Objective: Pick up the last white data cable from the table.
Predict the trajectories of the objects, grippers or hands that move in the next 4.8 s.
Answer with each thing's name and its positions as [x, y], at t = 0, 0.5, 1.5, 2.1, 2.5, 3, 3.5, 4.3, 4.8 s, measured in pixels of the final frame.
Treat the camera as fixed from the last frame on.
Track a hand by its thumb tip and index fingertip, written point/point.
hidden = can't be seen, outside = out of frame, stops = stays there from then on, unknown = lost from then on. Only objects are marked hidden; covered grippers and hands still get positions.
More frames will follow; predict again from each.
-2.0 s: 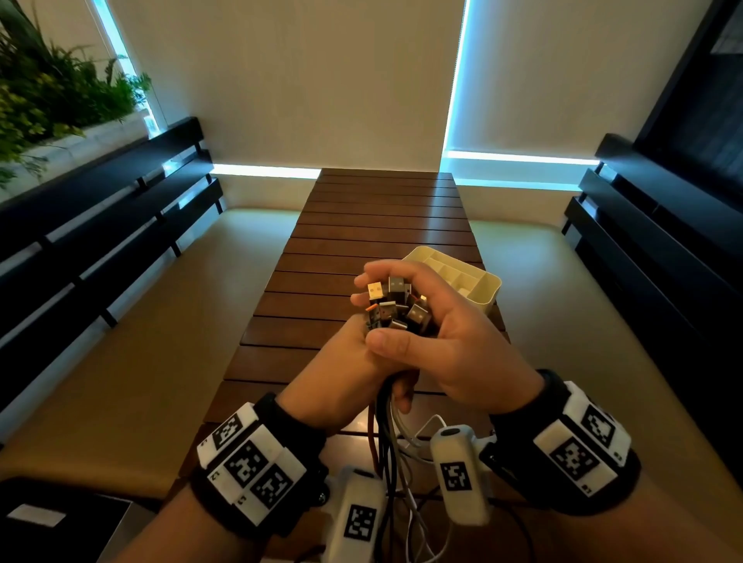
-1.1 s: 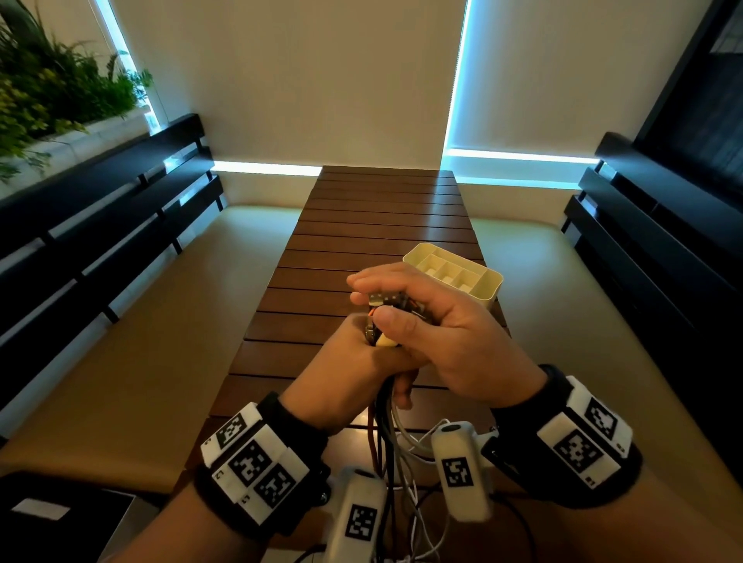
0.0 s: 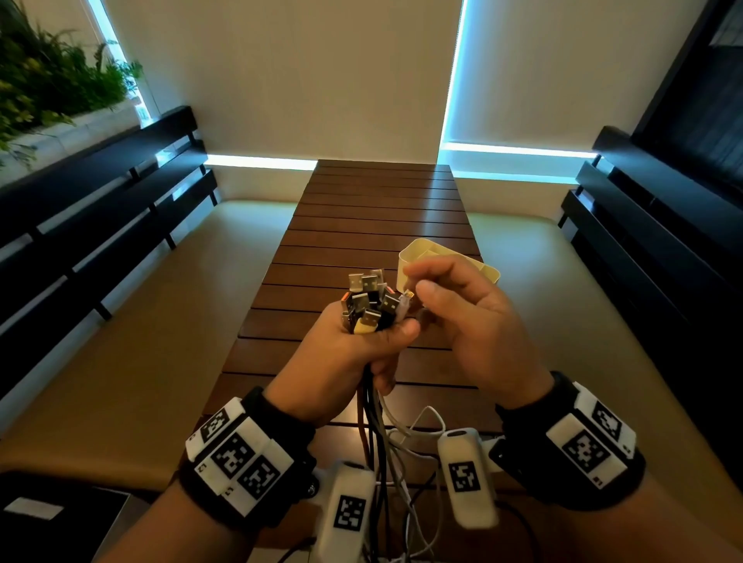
bundle of mixed-color data cables: [369, 395] [374, 393] [370, 367] [365, 395] [365, 368] [348, 399] [318, 429] [319, 434] [324, 430]
left hand: [418, 328]/[412, 336] [425, 328]/[413, 343] [407, 284]/[410, 297] [400, 278]/[390, 295] [400, 271]/[389, 276] [376, 286]/[371, 302] [376, 341]/[369, 349] [373, 366]/[362, 370] [378, 369]/[363, 370]
right hand: [422, 283]/[404, 270] [419, 279]/[394, 256] [373, 312]/[364, 268] [347, 370]/[344, 311] [328, 397]/[342, 397] [316, 435]/[343, 452] [349, 324]/[344, 287] [332, 332]/[317, 296] [335, 325]/[321, 287]

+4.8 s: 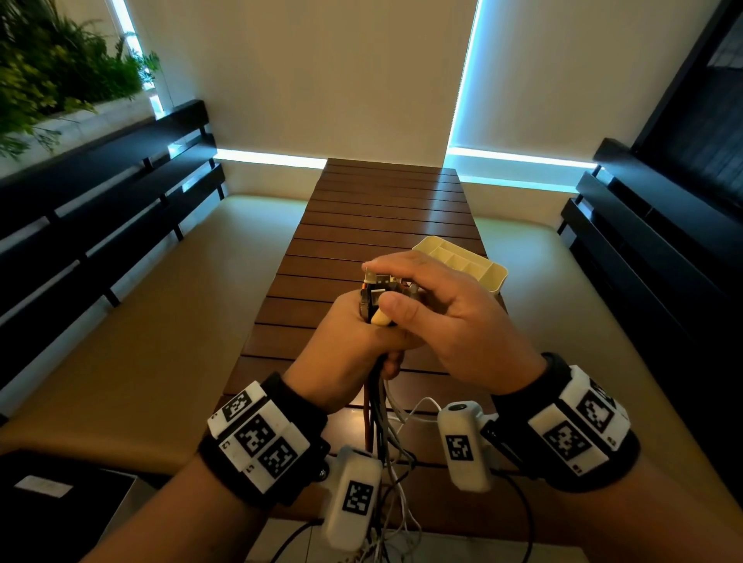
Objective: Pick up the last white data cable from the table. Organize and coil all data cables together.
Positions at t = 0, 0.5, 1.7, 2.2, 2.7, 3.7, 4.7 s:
bundle of mixed-color data cables: [375, 385] [374, 374] [377, 331] [366, 312] [368, 323] [378, 371] [375, 360]
left hand: [424, 334]/[411, 333] [418, 314]/[414, 317] [405, 251]/[391, 267] [374, 229]/[370, 247] [391, 259]/[374, 281] [425, 311]/[415, 319] [416, 283]/[419, 289]
right hand: [387, 293]/[371, 262] [385, 303]/[380, 247] [347, 365]/[365, 373] [353, 337]/[374, 364] [348, 348]/[369, 375] [393, 267]/[379, 220] [418, 260]/[400, 238]

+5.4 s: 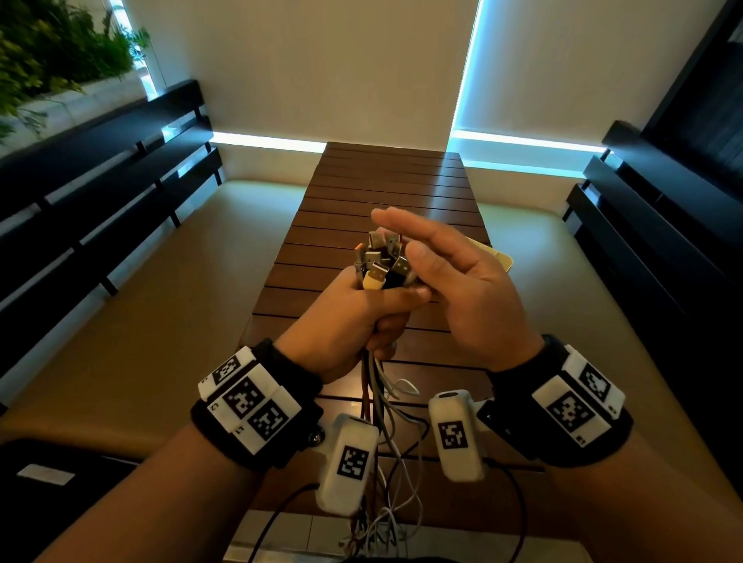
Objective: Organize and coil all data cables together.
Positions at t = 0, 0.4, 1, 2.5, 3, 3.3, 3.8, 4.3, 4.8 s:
bundle of mixed-color data cables: [370, 371] [368, 356] [363, 305] [438, 339] [435, 332] [410, 281] [401, 288] [391, 311] [370, 283]
left hand: [422, 293]/[407, 301] [411, 267]/[394, 284] [367, 219]/[365, 240] [413, 333]/[417, 325] [410, 317]/[423, 313] [375, 265]/[368, 269] [386, 252]/[393, 268] [380, 254]/[382, 269] [334, 281]/[332, 291]
right hand: [412, 247]/[388, 215] [391, 278]/[396, 215] [341, 340]/[358, 351] [401, 313]/[409, 293] [404, 299]/[413, 286] [407, 307]/[402, 325] [408, 261]/[395, 244] [381, 261]/[369, 246] [395, 262]/[352, 305]

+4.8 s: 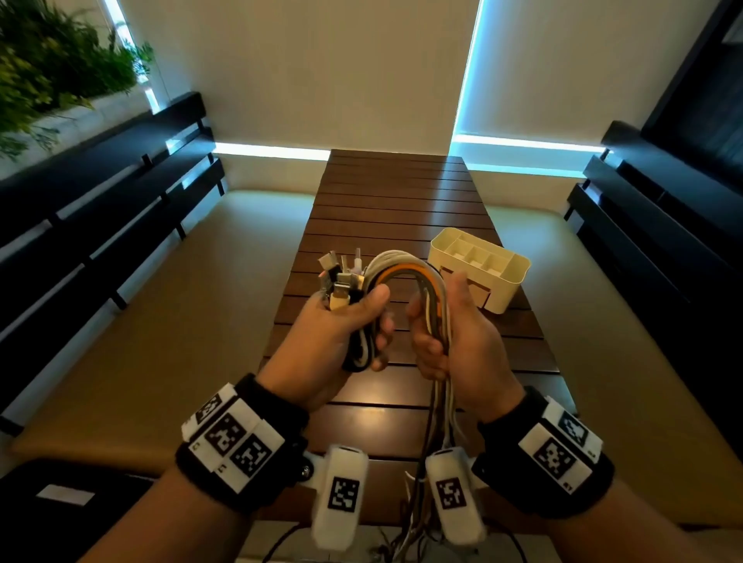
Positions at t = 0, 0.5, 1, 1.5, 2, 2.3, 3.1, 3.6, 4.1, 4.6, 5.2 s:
bundle of mixed-color data cables: [427, 290] [379, 332] [396, 343] [398, 333] [389, 333] [388, 334] [379, 308] [344, 313] [327, 301] [362, 330] [403, 358]
left hand: [391, 289]/[389, 299] [387, 310]/[403, 308] [393, 318]/[411, 304] [391, 301]/[408, 286] [394, 298]/[409, 281] [398, 304]/[412, 278] [386, 259]/[389, 256] [337, 237]/[331, 250] [308, 224]/[308, 232] [352, 246]/[349, 259] [390, 263]/[390, 273]
right hand: [455, 269]/[405, 313] [409, 287]/[382, 335] [391, 288]/[384, 343] [412, 282]/[382, 292] [409, 293]/[399, 295] [404, 294]/[396, 293] [360, 340]/[357, 298] [392, 419]/[396, 403] [433, 394]/[431, 381] [443, 391]/[447, 404] [512, 532]/[486, 499]

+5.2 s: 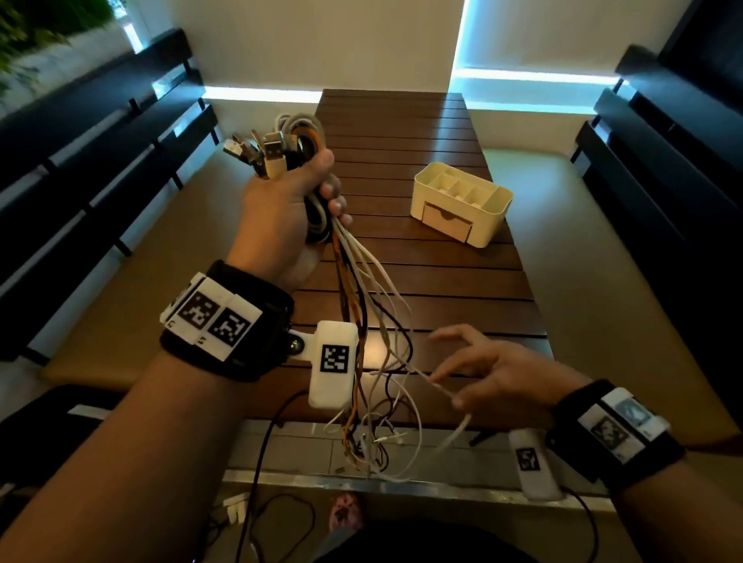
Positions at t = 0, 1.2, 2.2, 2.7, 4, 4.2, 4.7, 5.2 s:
bundle of mixed-color data cables: [346, 250] [346, 248] [345, 261] [302, 250] [360, 277] [349, 270] [318, 232] [306, 231]
left hand: [330, 159]/[328, 166] [333, 156]/[326, 167] [351, 182]/[344, 189] [296, 188]/[299, 179] [387, 252]/[392, 239] [381, 245]/[385, 229] [328, 188]/[332, 182] [303, 170]/[301, 177]
right hand: [449, 404]/[430, 380] [387, 378]/[360, 286] [322, 322]/[327, 317] [371, 305]/[377, 303] [368, 219]/[351, 190] [365, 214]/[350, 181] [306, 287]/[310, 277] [323, 283]/[328, 280]

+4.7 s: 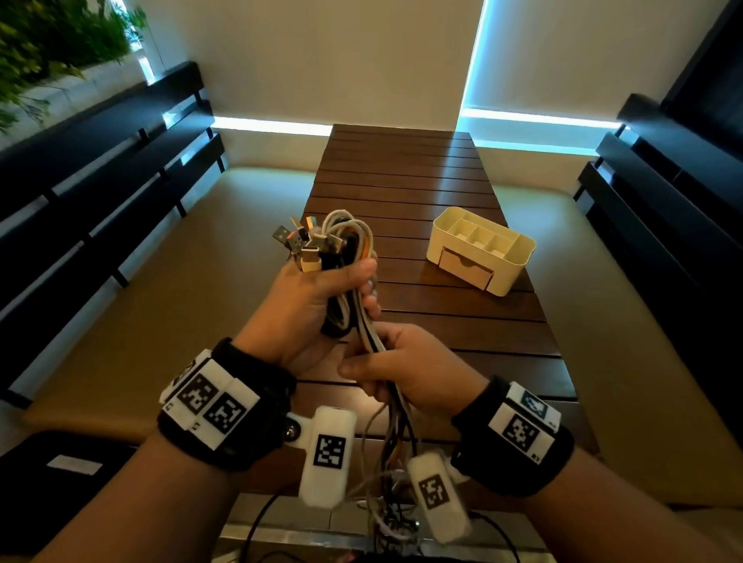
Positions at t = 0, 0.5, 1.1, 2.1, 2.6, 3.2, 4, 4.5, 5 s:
bundle of mixed-color data cables: [358, 311] [345, 310] [388, 345] [438, 342] [399, 259] [390, 287] [356, 280] [363, 279] [361, 273]
left hand: [375, 268]/[376, 256] [346, 245]/[344, 253] [382, 293]/[385, 288] [447, 323]/[458, 304] [384, 271]/[381, 264] [358, 278]/[358, 275] [314, 262]/[312, 265] [323, 260]/[324, 265] [306, 260]/[307, 267]
right hand: [341, 371]/[345, 359] [360, 364]/[366, 363] [447, 317]/[429, 299] [440, 297]/[439, 277] [437, 413]/[415, 355] [411, 353]/[423, 308] [461, 328]/[465, 332] [382, 369]/[394, 369] [458, 332]/[457, 337]

